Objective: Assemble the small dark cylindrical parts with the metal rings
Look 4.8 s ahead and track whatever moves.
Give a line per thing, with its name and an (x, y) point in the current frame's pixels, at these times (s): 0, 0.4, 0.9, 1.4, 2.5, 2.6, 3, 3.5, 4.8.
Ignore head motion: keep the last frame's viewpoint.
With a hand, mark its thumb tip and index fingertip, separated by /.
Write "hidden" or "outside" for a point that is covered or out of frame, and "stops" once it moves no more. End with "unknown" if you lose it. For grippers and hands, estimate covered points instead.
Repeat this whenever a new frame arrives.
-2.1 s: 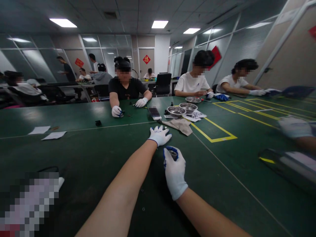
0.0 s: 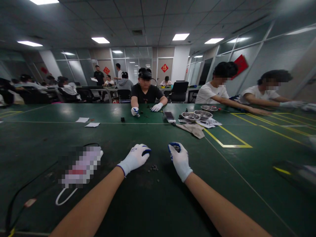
dark cylindrical motor with metal ring: (176, 148) (169, 150) (166, 156) (163, 160) (161, 162) (161, 161) (164, 158) (164, 157) (163, 162)
left hand: (149, 154)/(151, 150) (149, 173)/(151, 167) (151, 159)/(153, 159) (157, 160)/(160, 158) (159, 161)/(158, 160) (158, 160)/(157, 157) (151, 171)/(150, 166) (150, 169)/(151, 167) (160, 163)/(161, 163)
right hand: (168, 143)/(169, 145) (161, 146)/(163, 147) (156, 155)/(160, 157) (155, 161)/(159, 161) (155, 161)/(157, 162) (155, 161)/(157, 161) (156, 156)/(160, 157) (157, 156)/(160, 156) (154, 164)/(159, 164)

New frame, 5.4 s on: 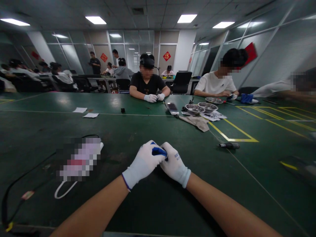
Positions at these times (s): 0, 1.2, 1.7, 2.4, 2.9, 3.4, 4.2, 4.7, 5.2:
dark cylindrical motor with metal ring: (165, 155) (167, 151) (169, 151) (167, 152) (170, 150) (168, 153) stops
left hand: (164, 157)/(163, 156) (155, 150)/(157, 148) (155, 160)/(159, 160) (155, 161)/(157, 161) (155, 161)/(157, 159) (156, 151)/(159, 146) (162, 153)/(164, 150) (165, 155)/(162, 154) (163, 156)/(161, 155)
right hand: (158, 156)/(161, 156) (159, 151)/(163, 150) (165, 153)/(165, 150) (164, 155)/(164, 152) (164, 152)/(165, 150) (161, 153)/(162, 153) (159, 154)/(162, 152) (159, 156)/(161, 153) (158, 157)/(160, 155)

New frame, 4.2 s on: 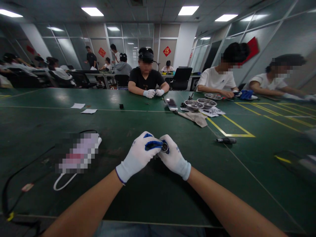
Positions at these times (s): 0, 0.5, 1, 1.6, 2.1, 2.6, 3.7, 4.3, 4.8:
dark cylindrical motor with metal ring: (164, 147) (164, 147) (163, 148) (164, 144) (162, 145) (150, 139) (149, 140) (153, 118) (153, 118)
left hand: (159, 148)/(161, 144) (162, 149)/(159, 148) (161, 150)/(158, 149) (165, 153)/(166, 147) (163, 152)/(163, 141) (149, 144)/(152, 134) (150, 147)/(149, 143) (158, 133)/(153, 127) (155, 133)/(153, 129)
right hand: (157, 148)/(159, 146) (156, 150)/(158, 147) (155, 151)/(158, 149) (159, 148)/(160, 143) (156, 149)/(164, 126) (160, 144)/(160, 130) (195, 124)/(196, 122) (209, 122)/(209, 121) (232, 132)/(242, 132)

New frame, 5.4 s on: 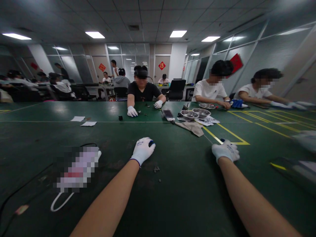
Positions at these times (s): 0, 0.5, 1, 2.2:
dark cylindrical motor with metal ring: hidden hidden (175, 146) (161, 148)
left hand: (154, 144)/(153, 141) (154, 144)/(153, 143) (157, 149)/(155, 140) (158, 156)/(160, 153)
right hand: (212, 144)/(220, 140) (214, 143)/(218, 136) (172, 141)/(174, 133) (156, 149)/(158, 142)

